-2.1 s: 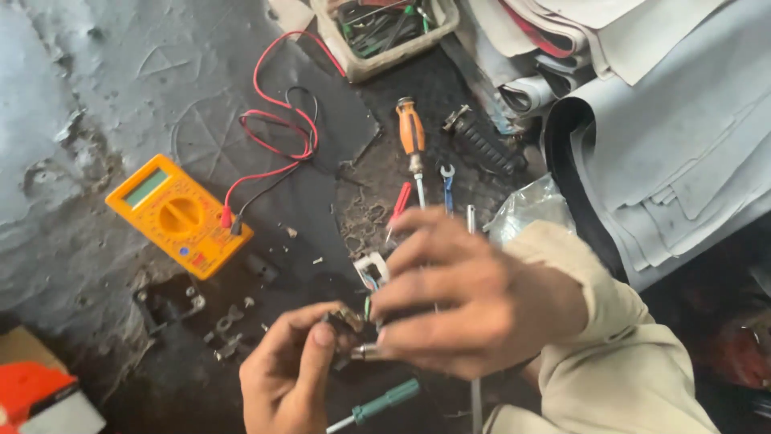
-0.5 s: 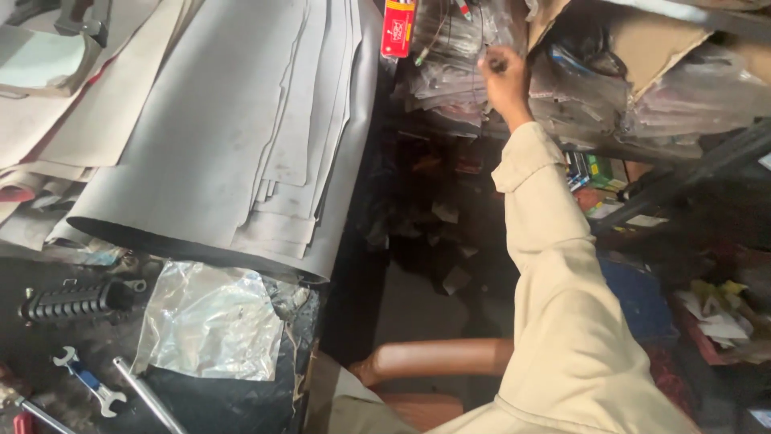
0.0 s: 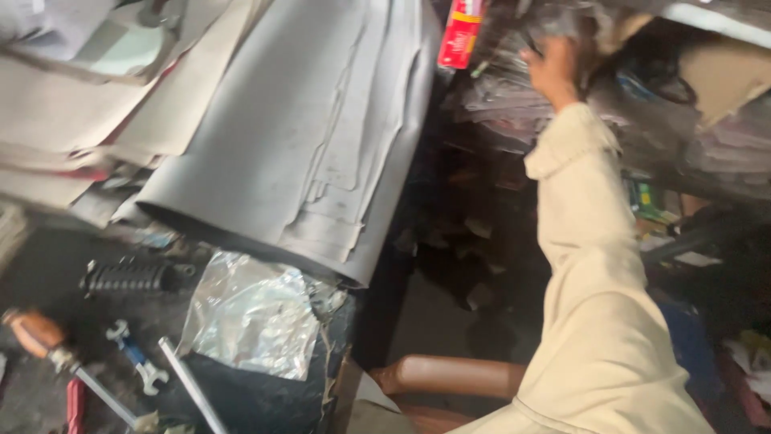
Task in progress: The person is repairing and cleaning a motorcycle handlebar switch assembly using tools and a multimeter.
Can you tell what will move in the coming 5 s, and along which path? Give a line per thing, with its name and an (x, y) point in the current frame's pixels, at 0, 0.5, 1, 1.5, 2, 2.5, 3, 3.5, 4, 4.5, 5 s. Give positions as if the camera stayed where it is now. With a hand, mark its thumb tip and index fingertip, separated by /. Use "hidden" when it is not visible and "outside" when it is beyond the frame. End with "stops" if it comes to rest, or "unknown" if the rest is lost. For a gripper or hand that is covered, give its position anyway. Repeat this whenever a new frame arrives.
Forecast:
small red tester with thin purple wire: (517, 84) (493, 174) (268, 102) (218, 229) (157, 288) outside outside outside outside outside outside
right hand: (520, 54)/(532, 42) (498, 173)/(504, 173) (364, 46)/(353, 57) (242, 245)/(247, 232) (99, 406)/(74, 405) outside outside outside outside outside outside

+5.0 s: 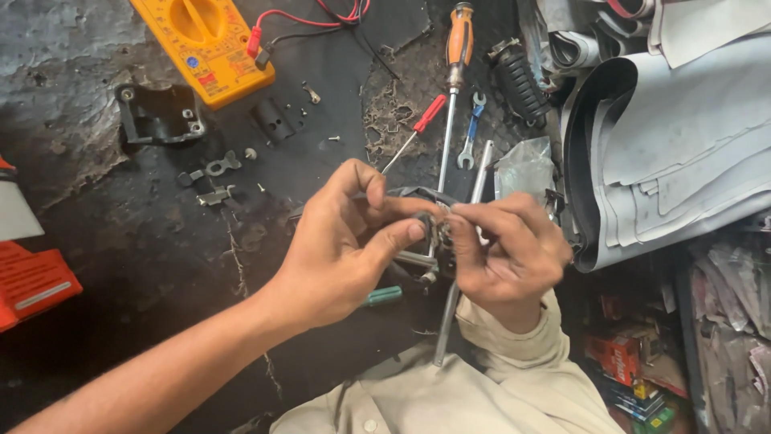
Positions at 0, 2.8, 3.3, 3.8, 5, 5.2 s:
blue spray can: hidden hidden hidden hidden (577, 236) (601, 269)

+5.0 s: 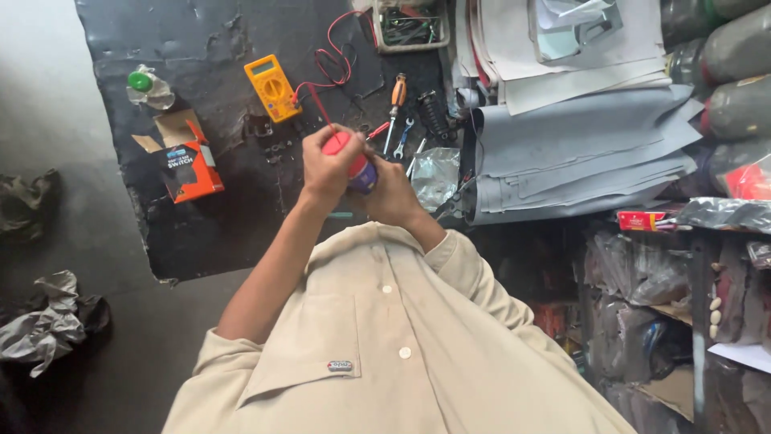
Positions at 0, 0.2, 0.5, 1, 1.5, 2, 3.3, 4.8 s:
blue spray can: (363, 176) (383, 190) (412, 179) (414, 168) (415, 175) (401, 182) (627, 108) (416, 188)
red spray can cap: (341, 148) (197, 88) (315, 141) (347, 182) (354, 180) (321, 169) (305, 162) (358, 195)
thin red spray straw: (322, 110) (111, 55) (349, 113) (340, 129) (331, 145) (320, 163) (710, 67) (386, 165)
left hand: (362, 138)/(360, 143) (205, 57)/(203, 64) (347, 143)/(312, 121) (369, 174)/(353, 177) (378, 185)/(378, 180) (357, 154)/(346, 148) (332, 150)/(313, 122) (368, 171)/(373, 173)
right hand: (343, 197)/(352, 169) (366, 201)/(379, 181) (393, 188)/(391, 162) (407, 181)/(380, 145) (398, 185)/(378, 148) (380, 186)/(399, 144) (581, 113)/(567, 95) (408, 204)/(404, 170)

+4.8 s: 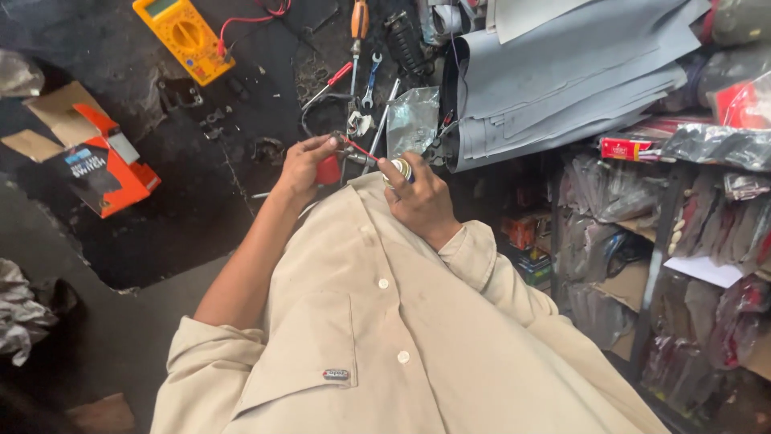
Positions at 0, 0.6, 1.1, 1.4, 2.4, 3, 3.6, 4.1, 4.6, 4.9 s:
handlebar switch assembly with black wiring harness: (337, 124) (340, 122) (339, 121) (338, 122) (335, 118) (332, 118) (331, 121) (327, 121) (315, 132) (318, 139)
blue spray can: (399, 175) (396, 171) (398, 168) (399, 169) (394, 165) (397, 162) (391, 157) (386, 154) (397, 162) (415, 163)
red spray can cap: (326, 170) (323, 171) (324, 169) (323, 169) hidden hidden (316, 164) (316, 162) (294, 168) (280, 159)
thin red spray straw: (359, 148) (355, 147) (358, 148) (358, 149) (353, 143) (356, 144) (355, 139) (350, 135) (349, 136) (368, 124)
left hand: (334, 141)/(340, 139) (331, 142)/(336, 138) (331, 141)/(335, 138) (330, 140)/(335, 137) (328, 137)/(328, 126) (326, 136)/(327, 125) (320, 132)/(325, 127) (319, 133)/(322, 126) (299, 137)/(301, 131) (300, 141)/(297, 132)
right hand: (389, 188)/(384, 160) (384, 185)/(377, 156) (385, 186)/(380, 155) (385, 187)/(381, 156) (382, 184)/(377, 150) (384, 182)/(380, 148) (378, 181)/(372, 145) (376, 177)/(369, 140) (379, 172)/(403, 125) (395, 166)/(432, 115)

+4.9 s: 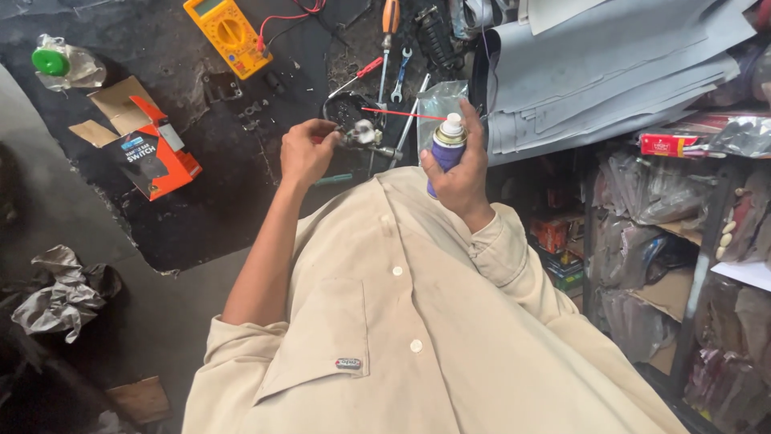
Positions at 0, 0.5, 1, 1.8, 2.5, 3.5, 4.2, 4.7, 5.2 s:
blue spray can: (446, 152) (450, 161) (411, 157) (375, 156) (370, 174) (380, 198) (384, 190) (381, 188) (383, 178)
red spray can cap: (315, 150) (291, 132) (343, 149) (293, 123) (347, 154) (374, 181) (372, 175) (369, 171) (370, 164)
thin red spray straw: (401, 113) (407, 117) (362, 95) (258, 97) (281, 98) (287, 137) (321, 163) (321, 154) (343, 155)
left hand: (334, 132)/(331, 124) (257, 98)/(286, 100) (357, 119)/(356, 99) (247, 90)/(267, 89) (310, 108)/(329, 119) (316, 150)/(333, 151) (358, 174)/(354, 178) (352, 163)/(350, 168) (363, 166)/(359, 164)
right hand: (426, 155)/(465, 104) (431, 162)/(464, 105) (400, 146)/(418, 106) (359, 175)/(374, 120) (346, 193)/(366, 121) (364, 214)/(358, 160) (364, 212)/(357, 156) (361, 205)/(353, 151) (359, 195)/(353, 141)

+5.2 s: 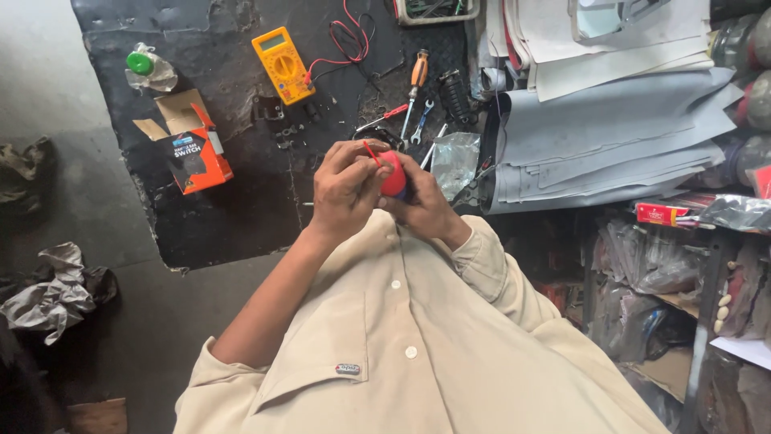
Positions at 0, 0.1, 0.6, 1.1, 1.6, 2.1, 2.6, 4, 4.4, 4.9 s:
handlebar switch assembly with black wiring harness: (378, 136) (378, 136) (378, 136) (378, 136) (374, 128) (349, 123) (350, 138) (349, 144) stops
blue spray can: (400, 189) (398, 184) (383, 64) (384, 74) stops
red spray can cap: (390, 174) (388, 167) (398, 48) (400, 61) stops
thin red spray straw: (372, 154) (372, 149) (418, 47) (420, 68) (420, 68) (420, 68) (420, 68) hidden hidden hidden
left hand: (387, 170)/(383, 166) (385, 168)/(380, 144) (327, 183)/(312, 161) (366, 167)/(355, 150) (361, 160)/(362, 158) (353, 154)/(346, 147) (350, 171)/(347, 162) (345, 167)/(347, 156) stops
right hand: (377, 200)/(378, 154) (377, 193)/(382, 150) (382, 68)/(401, 35) (400, 143)/(402, 131) (376, 150)/(375, 146) (361, 149)/(360, 149) (362, 165)/(363, 162) (358, 164)/(357, 157) stops

